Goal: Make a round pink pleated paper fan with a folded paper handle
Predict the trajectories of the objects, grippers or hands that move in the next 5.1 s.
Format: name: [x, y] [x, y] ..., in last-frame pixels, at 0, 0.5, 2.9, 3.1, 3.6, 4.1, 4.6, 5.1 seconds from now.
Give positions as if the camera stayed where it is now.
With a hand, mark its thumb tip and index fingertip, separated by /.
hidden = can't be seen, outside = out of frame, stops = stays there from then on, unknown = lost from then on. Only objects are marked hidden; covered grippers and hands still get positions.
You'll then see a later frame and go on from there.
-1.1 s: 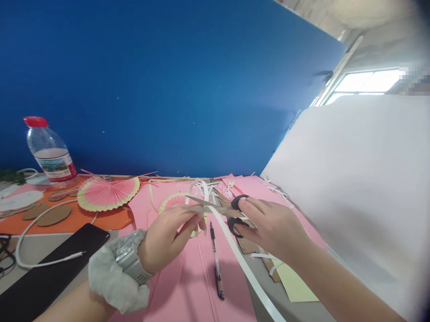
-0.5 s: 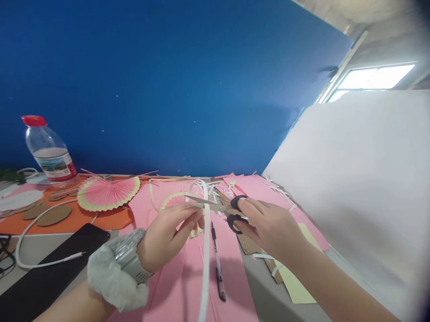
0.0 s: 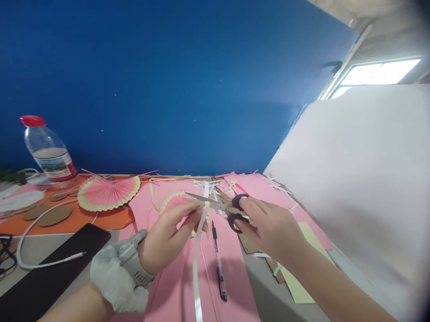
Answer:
black-handled scissors: [224, 207] [243, 207] [252, 159] [251, 160] [221, 186] [254, 204] [249, 213] [255, 214]
long white tape strip: [196, 259] [209, 255] [229, 204] [228, 206] [266, 236] [294, 259] stops
thin loop of white tape: [196, 217] [170, 219] [176, 187] [176, 187] [176, 187] [176, 187] [166, 239] [225, 241]
left hand: [198, 210]/[203, 225] [177, 192]/[168, 205] unknown
right hand: [242, 211]/[240, 212] [258, 207]/[255, 206] [269, 176]/[264, 168] [267, 177]/[262, 169] [237, 197]/[236, 190] [263, 211]/[263, 205] [260, 220]/[261, 215] [240, 232]/[220, 228]

